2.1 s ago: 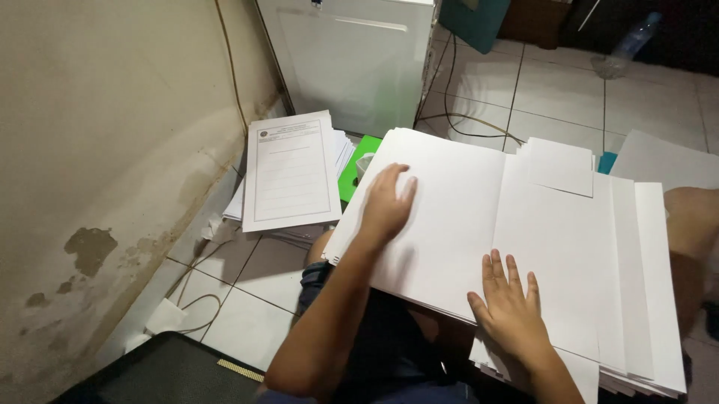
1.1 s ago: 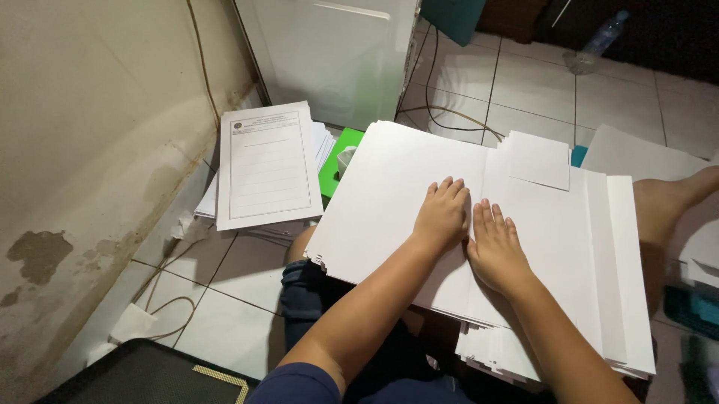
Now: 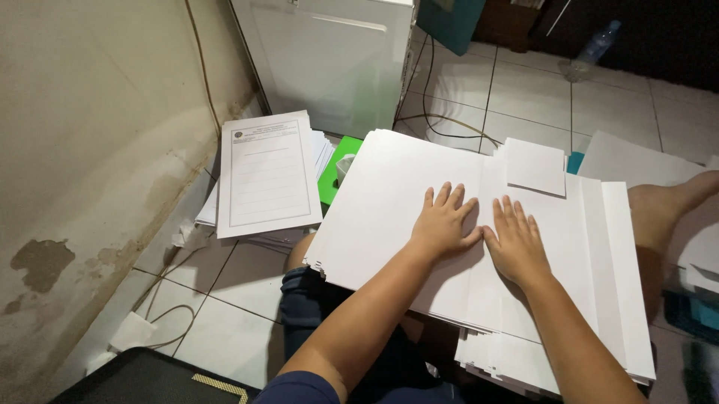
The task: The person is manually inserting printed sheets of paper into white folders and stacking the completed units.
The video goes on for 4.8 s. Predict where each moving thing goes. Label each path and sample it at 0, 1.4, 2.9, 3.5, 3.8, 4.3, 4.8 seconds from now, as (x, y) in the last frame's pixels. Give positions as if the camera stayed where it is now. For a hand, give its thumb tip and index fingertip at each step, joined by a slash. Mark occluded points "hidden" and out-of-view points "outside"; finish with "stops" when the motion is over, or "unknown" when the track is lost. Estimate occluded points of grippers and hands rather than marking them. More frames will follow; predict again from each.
right hand: (483, 226)/(495, 203) (552, 268)/(588, 240) (499, 356)/(519, 293) (503, 187)/(530, 168) (499, 170)/(514, 156) (523, 174)/(545, 156) (551, 304)/(606, 291)

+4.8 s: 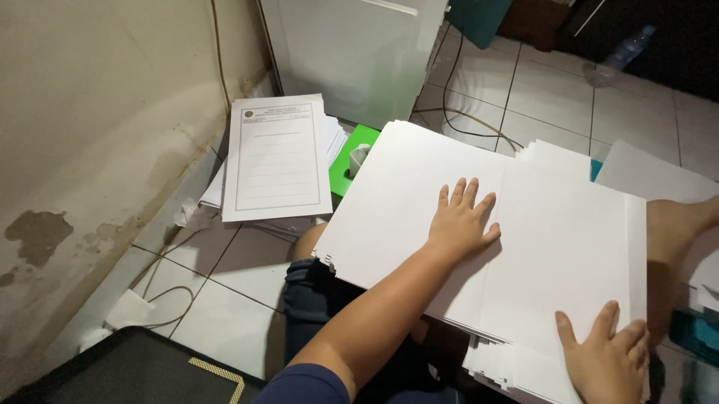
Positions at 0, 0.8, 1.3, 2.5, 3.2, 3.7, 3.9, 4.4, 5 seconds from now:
left hand: (497, 226)/(491, 196) (497, 228)/(492, 195) (495, 225)/(488, 195) (501, 188)/(496, 162) (447, 251)/(454, 225) (421, 245)/(426, 226) (341, 212)/(341, 203) (256, 207)/(217, 203) (239, 201)/(217, 203)
right hand: (560, 317)/(617, 307) (526, 166)/(549, 158) (577, 225)/(612, 217) (535, 301)/(571, 284) (478, 208)/(494, 189) (469, 199)/(487, 181) (423, 204)/(452, 187) (308, 220)/(317, 199) (310, 211)/(314, 203)

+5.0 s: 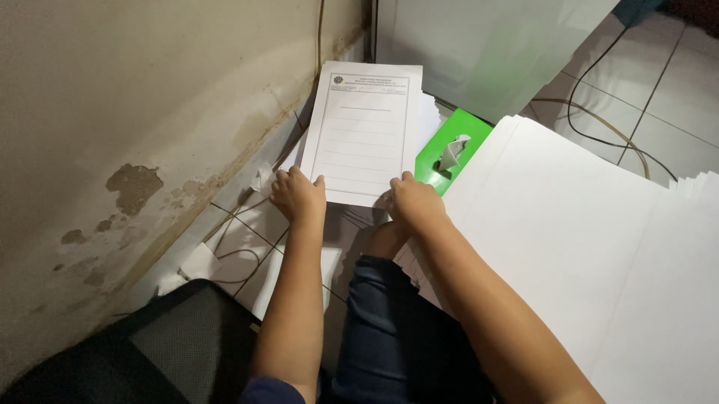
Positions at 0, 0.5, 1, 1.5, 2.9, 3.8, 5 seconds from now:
printed form sheet: (363, 132) (379, 105) outside outside (696, 336) outside hidden
left hand: (320, 178)/(297, 175) (322, 185)/(322, 171) outside/(701, 396) (635, 334)/(652, 291) (637, 341)/(653, 290) (627, 323)/(645, 280) (615, 273)/(624, 242)
right hand: (394, 203)/(400, 195) (414, 180)/(427, 158) outside outside outside outside (559, 347)/(587, 313)

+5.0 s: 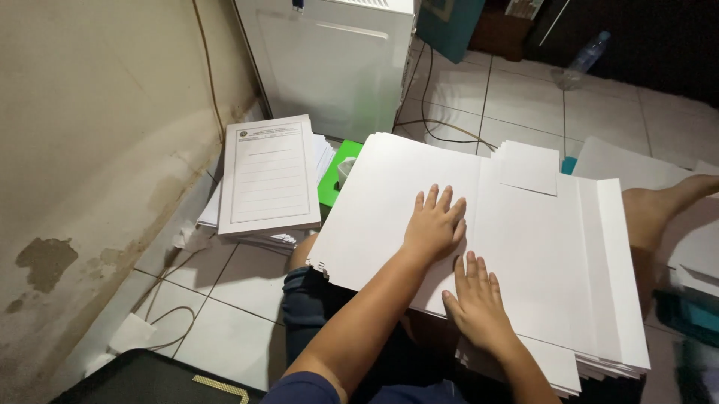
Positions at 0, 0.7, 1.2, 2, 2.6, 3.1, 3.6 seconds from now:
right hand: (445, 292)/(459, 260) (461, 226)/(472, 202) (463, 214)/(476, 191) (537, 271)/(559, 253) (569, 249)/(600, 226) (554, 216)/(574, 193) (568, 315)/(557, 317)

